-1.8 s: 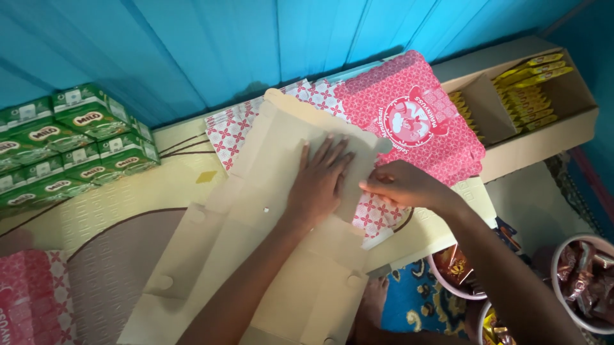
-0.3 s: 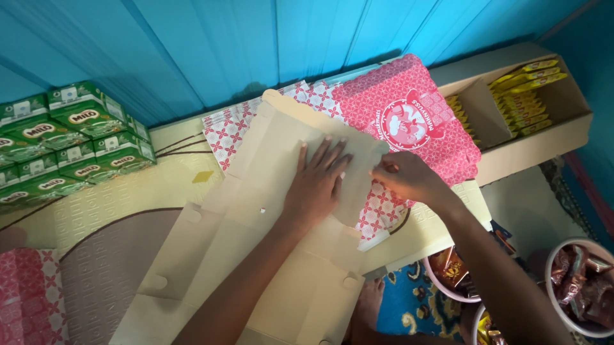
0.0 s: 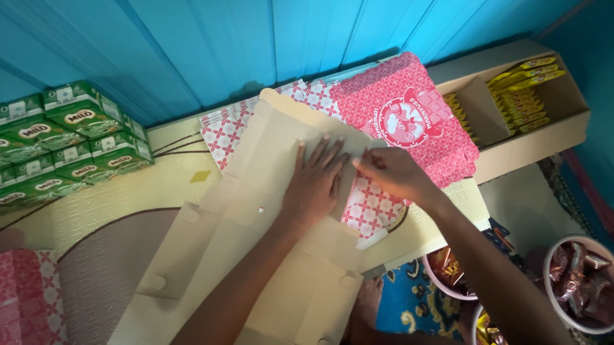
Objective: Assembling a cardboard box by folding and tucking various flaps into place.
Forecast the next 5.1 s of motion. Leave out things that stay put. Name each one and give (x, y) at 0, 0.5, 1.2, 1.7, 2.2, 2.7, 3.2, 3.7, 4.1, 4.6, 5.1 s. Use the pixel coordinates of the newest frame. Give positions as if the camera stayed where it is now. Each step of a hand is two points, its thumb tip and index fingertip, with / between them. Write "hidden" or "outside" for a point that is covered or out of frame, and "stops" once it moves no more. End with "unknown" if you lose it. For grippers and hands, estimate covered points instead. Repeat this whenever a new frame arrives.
right hand: (358, 161)/(365, 172) (363, 155)/(370, 158) (357, 148)/(368, 161) (373, 155)/(375, 168) (352, 172)/(363, 188) (361, 181)/(378, 198) (359, 188)/(373, 198) (348, 190)/(357, 201) (349, 190)/(359, 205) (339, 205)/(353, 217) (340, 204)/(356, 219)

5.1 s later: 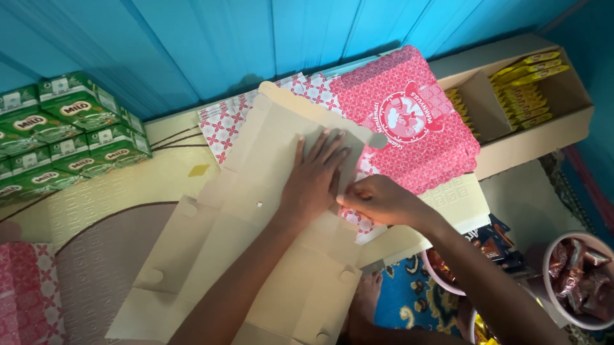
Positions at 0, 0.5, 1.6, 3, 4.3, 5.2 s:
left hand: (338, 171)/(350, 150) (338, 169)/(349, 151) (337, 173)/(349, 151) (337, 166)/(344, 147) (361, 192)/(351, 154) (353, 178)/(348, 152)
right hand: (341, 201)/(357, 216) (344, 207)/(345, 213) (371, 183)/(362, 165) (347, 192)/(350, 173) (374, 196)/(372, 186) (374, 193)/(367, 188)

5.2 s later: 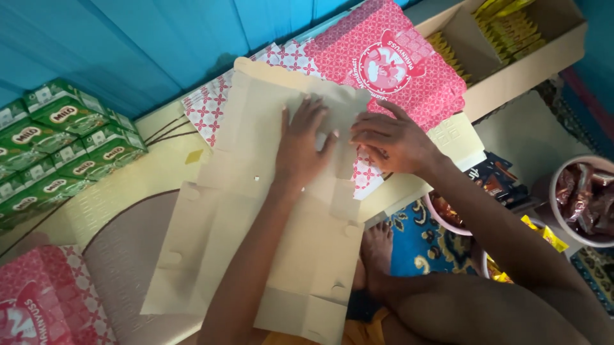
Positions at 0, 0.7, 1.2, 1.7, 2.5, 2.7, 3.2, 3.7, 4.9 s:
flat cardboard box blank: (272, 201) (272, 191) (272, 181) (270, 188) (269, 189) (267, 189) (269, 192) (267, 173) (266, 171)
left hand: (339, 133)/(331, 109) (335, 124)/(336, 103) (330, 199)/(330, 175) (330, 232)/(326, 199) (337, 228)/(324, 200) (336, 227)/(324, 200) (299, 192)/(280, 145) (299, 170)/(269, 112) (294, 164)/(271, 117)
right hand: (362, 143)/(354, 140) (351, 157)/(346, 149) (356, 154)/(356, 149) (363, 172)/(355, 163) (359, 185)/(350, 166) (351, 200)/(338, 188) (340, 194)/(331, 191) (337, 190)/(326, 185) (332, 176)/(322, 178)

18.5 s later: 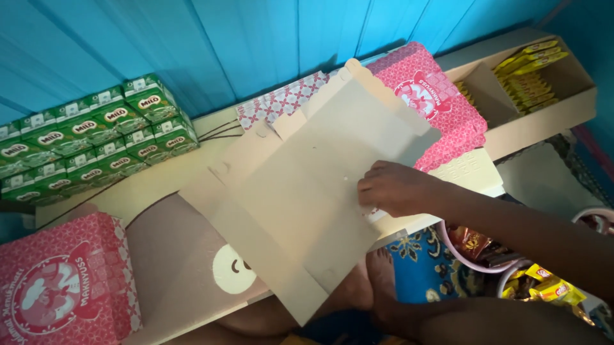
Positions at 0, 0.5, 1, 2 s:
flat cardboard box blank: (309, 187) (316, 184) (319, 180) (341, 197)
right hand: (377, 199)/(368, 203) (382, 195)/(378, 195) (418, 189)/(414, 175) (405, 182)/(409, 178)

